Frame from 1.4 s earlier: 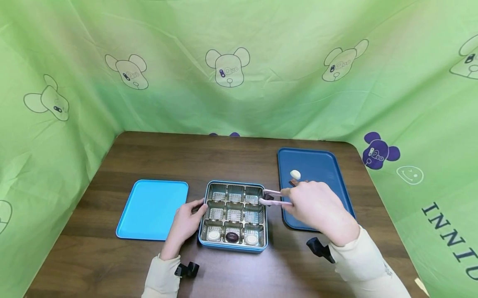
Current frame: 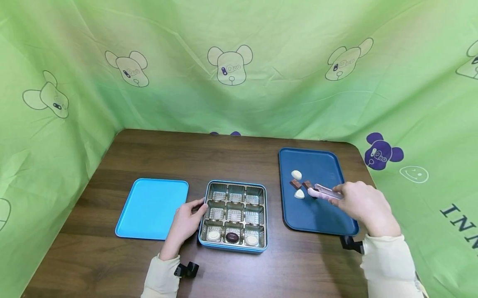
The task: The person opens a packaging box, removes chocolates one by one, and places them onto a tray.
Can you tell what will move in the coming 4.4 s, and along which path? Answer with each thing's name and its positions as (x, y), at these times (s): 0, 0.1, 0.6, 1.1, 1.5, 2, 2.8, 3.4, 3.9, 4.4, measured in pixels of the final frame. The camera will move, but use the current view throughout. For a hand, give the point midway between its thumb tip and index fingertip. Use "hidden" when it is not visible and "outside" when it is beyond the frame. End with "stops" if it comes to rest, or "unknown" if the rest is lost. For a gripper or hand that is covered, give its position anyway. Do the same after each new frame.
pink tongs: (326, 194) (326, 196) (325, 199) (326, 198) (307, 191) (250, 217) (221, 234) (211, 235) hidden hidden
dark square chocolate: (315, 190) (315, 193) (314, 199) stops
right hand: (342, 196) (342, 198) (342, 203) (342, 201) (323, 193) (267, 218) (245, 235) (234, 238) (230, 236) (229, 234)

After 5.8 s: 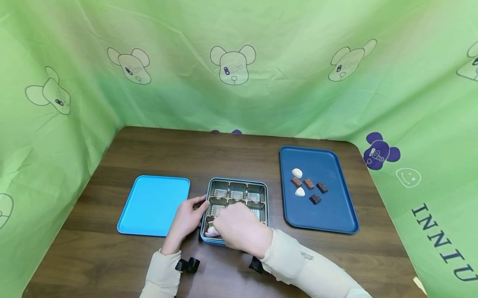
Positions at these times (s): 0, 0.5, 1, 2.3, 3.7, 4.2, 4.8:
pink tongs: (214, 231) (218, 229) (237, 209) (319, 182) (321, 177) (322, 175) (297, 176)
white oval chocolate: (211, 230) (211, 228) (225, 209) (306, 178) (312, 175) stops
right hand: (238, 230) (245, 231) (255, 211) (337, 185) (337, 178) (338, 177) (313, 179)

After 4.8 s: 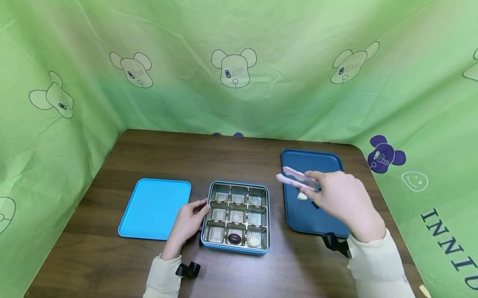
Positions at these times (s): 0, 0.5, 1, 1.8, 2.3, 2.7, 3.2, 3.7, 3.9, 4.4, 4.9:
pink tongs: (299, 180) (262, 213) (248, 232) (234, 240) (232, 240) (231, 240) (233, 239) (236, 239) (237, 235) (252, 218) (280, 201)
dark oval chocolate: (235, 238) (235, 238) (235, 238) (235, 238) hidden hidden hidden (233, 236) (233, 234) (244, 216) (271, 200)
right hand: (315, 183) (279, 215) (269, 234) (259, 239) (253, 238) (252, 239) (249, 239) (259, 238) (263, 237) (276, 223) (299, 207)

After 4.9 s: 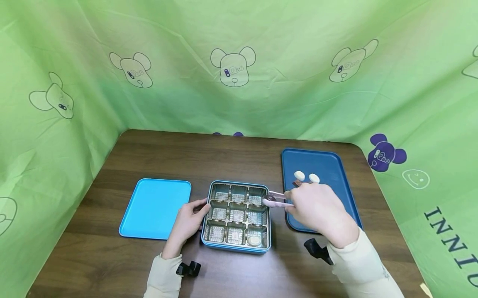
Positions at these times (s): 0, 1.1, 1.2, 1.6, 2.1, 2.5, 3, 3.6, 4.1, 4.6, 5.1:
pink tongs: (280, 199) (326, 200) (328, 202) (336, 208) (335, 213) (336, 214) (341, 216) (344, 207) (305, 197) (269, 231) (264, 236)
dark oval chocolate: (271, 199) (316, 196) (319, 198) (325, 204) (324, 209) (326, 213) (331, 214) stops
right hand: (299, 205) (342, 206) (345, 207) (352, 211) (352, 214) (353, 217) (357, 219) (362, 212) (322, 201) (289, 235) (287, 239)

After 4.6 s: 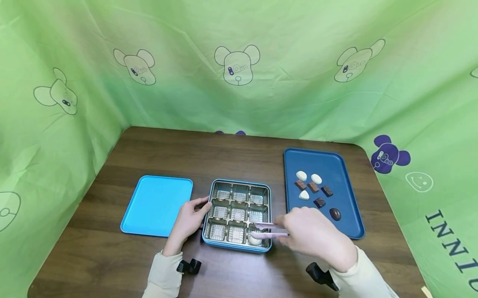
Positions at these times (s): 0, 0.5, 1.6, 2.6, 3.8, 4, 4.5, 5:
pink tongs: (270, 231) (265, 236) (257, 237) (258, 235) (298, 199) (305, 198) (315, 204) (314, 208)
white oval chocolate: (255, 240) (255, 240) (253, 238) (254, 236) (285, 198) (292, 198) (304, 204) (304, 209)
right hand: (290, 235) (288, 239) (281, 237) (285, 235) (313, 205) (324, 207) (332, 210) (331, 214)

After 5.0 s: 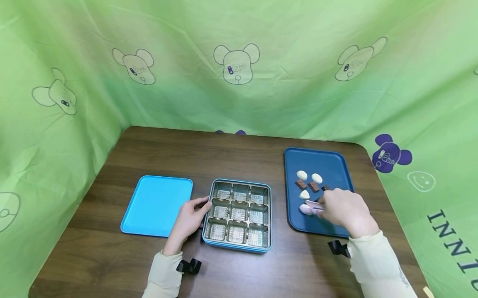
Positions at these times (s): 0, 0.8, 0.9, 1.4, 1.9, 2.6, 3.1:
pink tongs: (315, 208) (328, 192) (330, 186) (298, 221) (298, 245) (302, 246) (303, 245)
right hand: (332, 214) (344, 194) (346, 190) (315, 223) (315, 253) (320, 252) (323, 240)

